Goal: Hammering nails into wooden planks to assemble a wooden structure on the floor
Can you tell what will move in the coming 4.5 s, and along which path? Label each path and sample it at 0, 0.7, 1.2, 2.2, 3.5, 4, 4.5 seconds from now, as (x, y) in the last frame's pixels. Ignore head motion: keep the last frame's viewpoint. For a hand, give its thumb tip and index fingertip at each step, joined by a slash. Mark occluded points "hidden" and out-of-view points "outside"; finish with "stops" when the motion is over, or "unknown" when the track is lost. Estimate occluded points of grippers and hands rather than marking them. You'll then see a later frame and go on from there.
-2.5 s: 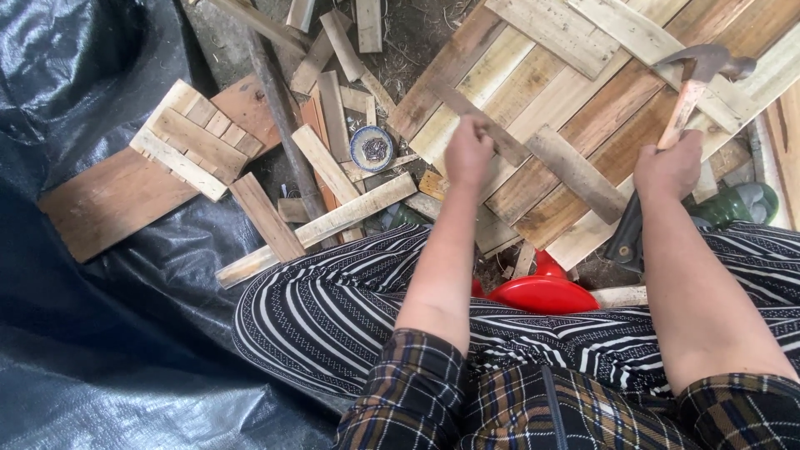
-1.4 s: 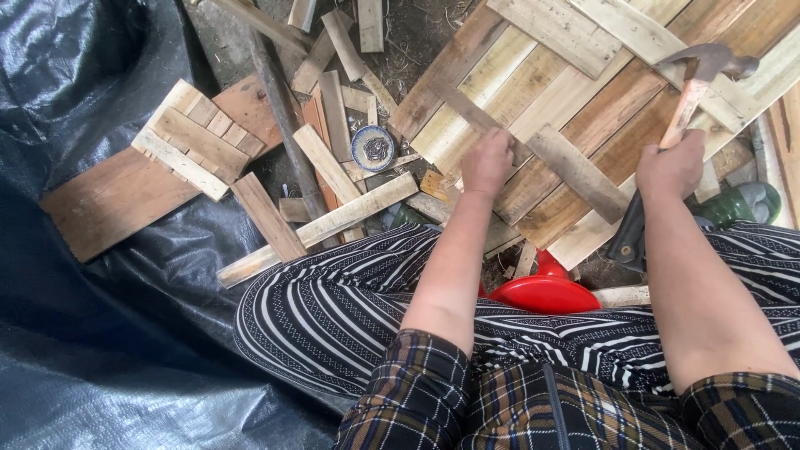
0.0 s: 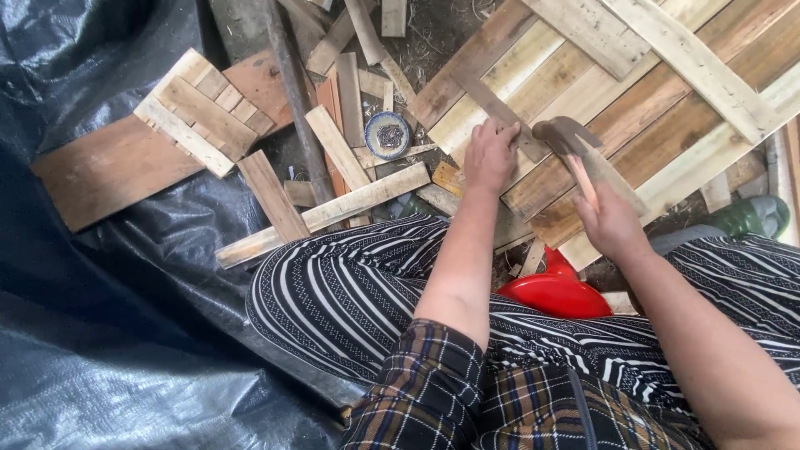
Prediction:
claw hammer: (585, 185) (570, 189) (573, 195) (568, 194) (621, 168) (631, 167) (624, 165)
left hand: (514, 142)/(520, 130) (516, 145)/(520, 134) (519, 135)/(513, 137) (516, 137)/(521, 136) (413, 142)/(403, 125) (392, 135)/(393, 132) (385, 136)/(388, 137)
right hand: (569, 203)/(588, 203) (565, 203)/(583, 205) (568, 207)/(584, 206) (560, 203)/(576, 206) (607, 172)/(618, 180) (616, 171)/(633, 176) (609, 170)/(635, 172)

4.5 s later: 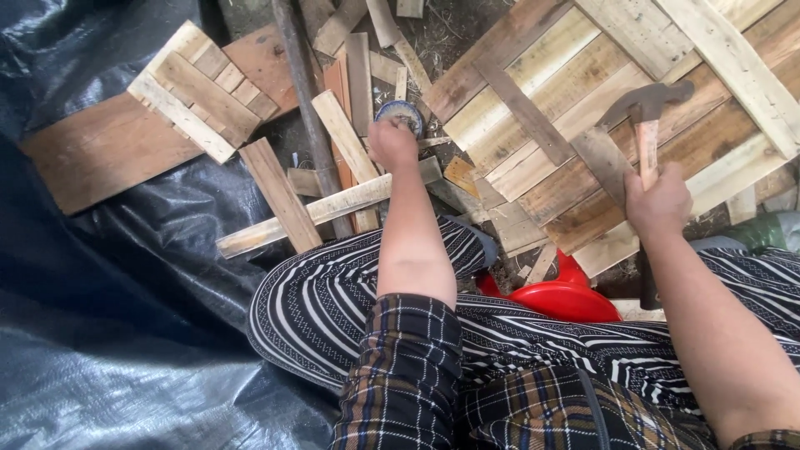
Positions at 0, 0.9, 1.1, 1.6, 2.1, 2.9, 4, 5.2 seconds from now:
claw hammer: (649, 169) (644, 169) (644, 167) (641, 169) (615, 166) (575, 169) (591, 165) (614, 154)
small metal nail: hidden (515, 107) (532, 114) (533, 118) (533, 119) (534, 115) hidden hidden
left hand: (397, 125)/(401, 126) (512, 108)/(515, 103) (528, 117)/(530, 112) (530, 117)/(530, 117) (534, 119)/(527, 120) (536, 117)/(526, 121) (513, 117)/(496, 112) (454, 128)/(449, 131)
right hand: (632, 173)/(660, 177) (629, 172)/(653, 176) (629, 170)/(655, 176) (626, 172)/(651, 178) (594, 164)/(598, 173) (562, 173)/(570, 182) (581, 161)/(581, 181) (608, 151)/(598, 177)

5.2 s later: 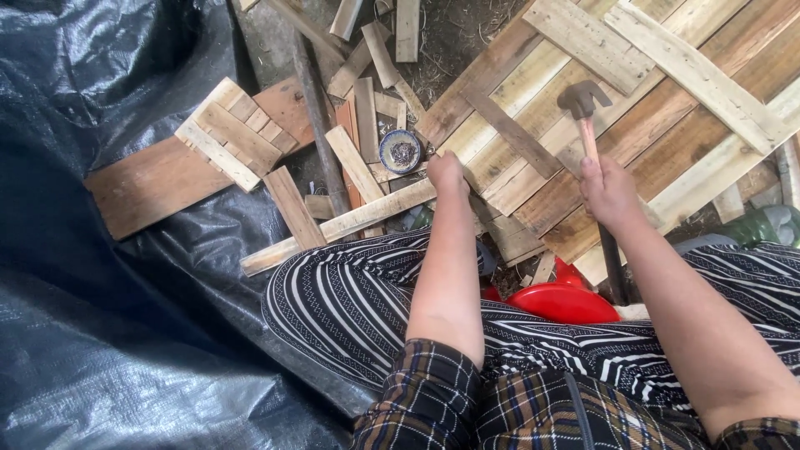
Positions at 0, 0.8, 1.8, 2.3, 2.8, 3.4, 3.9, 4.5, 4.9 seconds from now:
claw hammer: (594, 162) (563, 238) (578, 183) (588, 174) (591, 168) (604, 171) (598, 173) (544, 172) (564, 174)
large wooden plank panel with cross battens: (640, 87) (634, 78) (643, 106) (640, 96) (642, 94) (645, 96) (649, 87) stops
flat grey-brown wood block: (512, 235) (512, 235) (512, 235) (512, 235) (512, 235) (501, 212) hidden hidden hidden
left hand: (449, 150)/(445, 154) (441, 130)/(433, 133) (462, 175)/(449, 185) (467, 140)/(461, 170) (458, 135)/(462, 151) (460, 178)/(477, 197) (465, 151)/(462, 166) (506, 166)/(487, 139) (496, 152)/(496, 126)
right hand: (588, 160)/(582, 184) (553, 247)/(558, 244) (566, 182)/(576, 194) (576, 179)/(580, 175) (578, 176)/(578, 179) (591, 175)/(591, 165) (581, 173)/(585, 183) (537, 184)/(550, 190) (555, 180)/(553, 172)

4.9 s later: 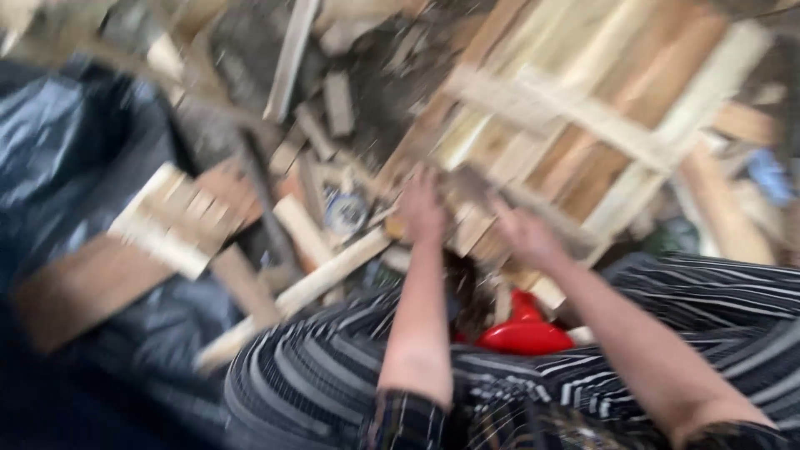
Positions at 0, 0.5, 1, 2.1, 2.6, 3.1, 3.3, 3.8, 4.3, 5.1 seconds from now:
claw hammer: (502, 212) (522, 216) (510, 221) (510, 221) (517, 226) (515, 224) (515, 224) (514, 222) (522, 218) (520, 225)
left hand: (440, 200)/(436, 177) (448, 191)/(449, 166) (457, 198)/(448, 165) (451, 193)/(448, 166) (462, 184)/(441, 164) (461, 183)/(443, 164) (454, 184)/(444, 166) (452, 202)/(439, 172) (453, 204)/(440, 172) (458, 204)/(446, 173)
right hand: (496, 219)/(493, 211) (511, 228)/(525, 232) (502, 231)/(516, 231) (500, 228)/(515, 231) (507, 236)/(521, 241) (507, 236)/(518, 237) (510, 234)/(517, 231) (503, 231)/(512, 237) (512, 229)/(518, 234) (509, 237)/(521, 235)

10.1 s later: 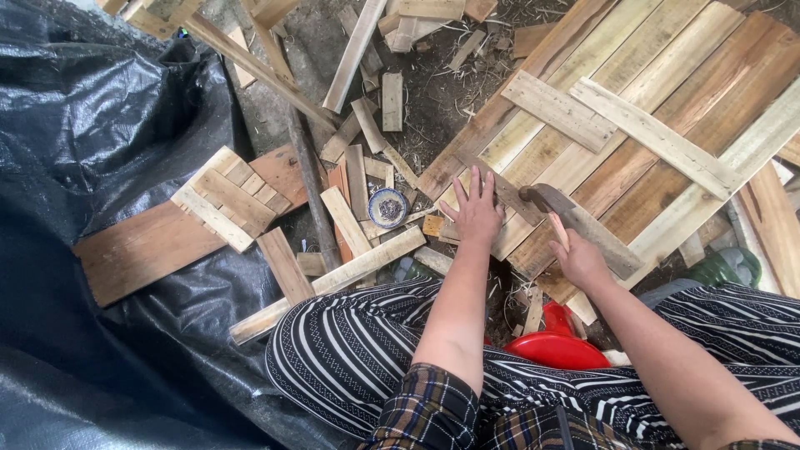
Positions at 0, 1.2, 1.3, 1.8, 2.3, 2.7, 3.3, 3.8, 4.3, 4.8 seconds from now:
claw hammer: (561, 234) (563, 234) (563, 234) (563, 235) (562, 227) (559, 212) (547, 208) (544, 206) (555, 207) (554, 204)
right hand: (552, 244)/(561, 242) (553, 245)/(564, 243) (553, 245)/(563, 244) (552, 245)/(563, 243) (551, 239)/(561, 240) (544, 215)/(557, 219) (541, 217)/(546, 202) (536, 221)/(535, 207) (546, 224)/(543, 212) (543, 214)/(561, 220)

